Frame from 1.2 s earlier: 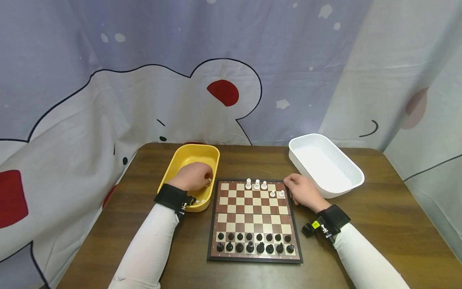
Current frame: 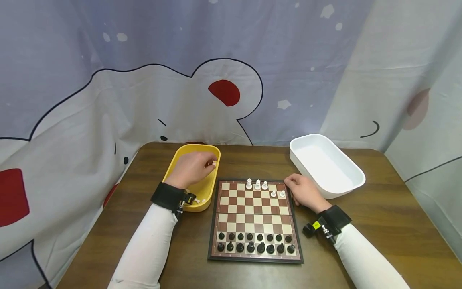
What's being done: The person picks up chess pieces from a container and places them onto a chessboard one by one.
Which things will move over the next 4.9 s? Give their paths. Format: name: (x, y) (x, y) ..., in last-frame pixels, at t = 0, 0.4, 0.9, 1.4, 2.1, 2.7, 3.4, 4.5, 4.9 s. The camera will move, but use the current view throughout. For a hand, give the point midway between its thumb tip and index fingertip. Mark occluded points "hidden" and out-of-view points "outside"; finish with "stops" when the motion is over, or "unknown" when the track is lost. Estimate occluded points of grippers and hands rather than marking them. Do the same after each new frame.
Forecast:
white chess rook: (214, 163) (220, 162) (236, 163) (251, 164) (266, 171) (274, 178) (280, 184) stops
left hand: (213, 164) (220, 163) (235, 163) (250, 165) (264, 170) (272, 176) (277, 182) stops

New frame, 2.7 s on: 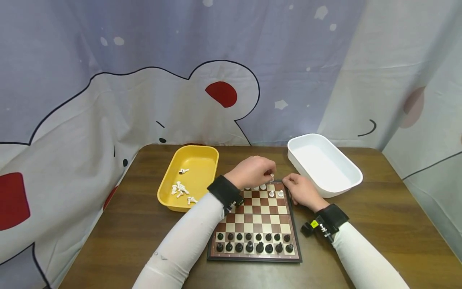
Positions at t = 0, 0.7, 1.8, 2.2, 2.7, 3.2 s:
white chess rook: (272, 177) (278, 184) stops
left hand: (269, 176) (275, 182) (277, 182) (276, 181) (273, 170) (251, 155)

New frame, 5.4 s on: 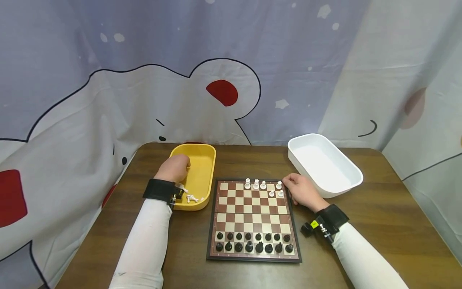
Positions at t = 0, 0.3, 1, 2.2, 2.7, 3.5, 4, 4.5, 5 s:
white chess pawn: hidden hidden hidden (198, 164) (208, 159) (229, 165) (243, 172) (251, 182) (257, 187)
left hand: (187, 168) (186, 169) (184, 172) (198, 162) (208, 160) (229, 166) (242, 173) (250, 181) (256, 186)

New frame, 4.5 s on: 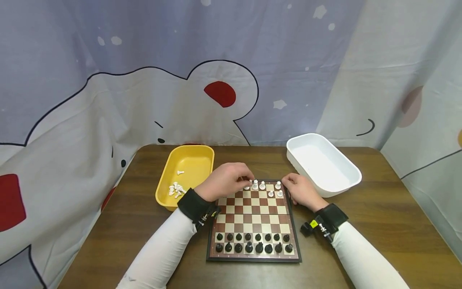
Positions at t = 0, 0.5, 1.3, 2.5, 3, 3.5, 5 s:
white chess pawn: (250, 182) (256, 188) (260, 191) (265, 195) stops
left hand: (250, 182) (255, 186) (260, 191) (262, 193) (263, 192) (256, 184) (188, 173)

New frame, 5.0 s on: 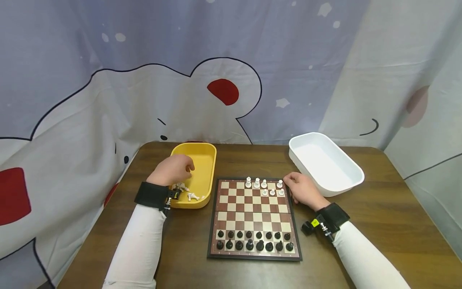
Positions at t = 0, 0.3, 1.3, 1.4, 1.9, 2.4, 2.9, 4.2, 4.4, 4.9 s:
white chess bishop: hidden hidden hidden hidden hidden hidden hidden (201, 162) (205, 160) (221, 163)
left hand: (190, 171) (187, 178) (185, 185) (185, 185) (186, 185) (184, 186) (185, 183) (200, 162) (204, 161) (220, 165)

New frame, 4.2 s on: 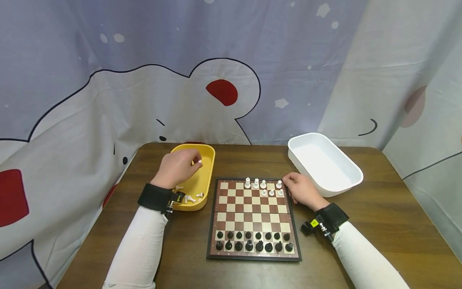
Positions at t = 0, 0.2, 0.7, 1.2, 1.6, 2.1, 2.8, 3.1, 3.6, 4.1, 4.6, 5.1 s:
white chess bishop: (200, 162) (204, 160) (220, 164) (235, 175) (238, 180) (240, 185) stops
left hand: (199, 163) (203, 162) (219, 166) (234, 174) (238, 177) (239, 180) (236, 175) (223, 167) (199, 155) (187, 165) (184, 173) (184, 173)

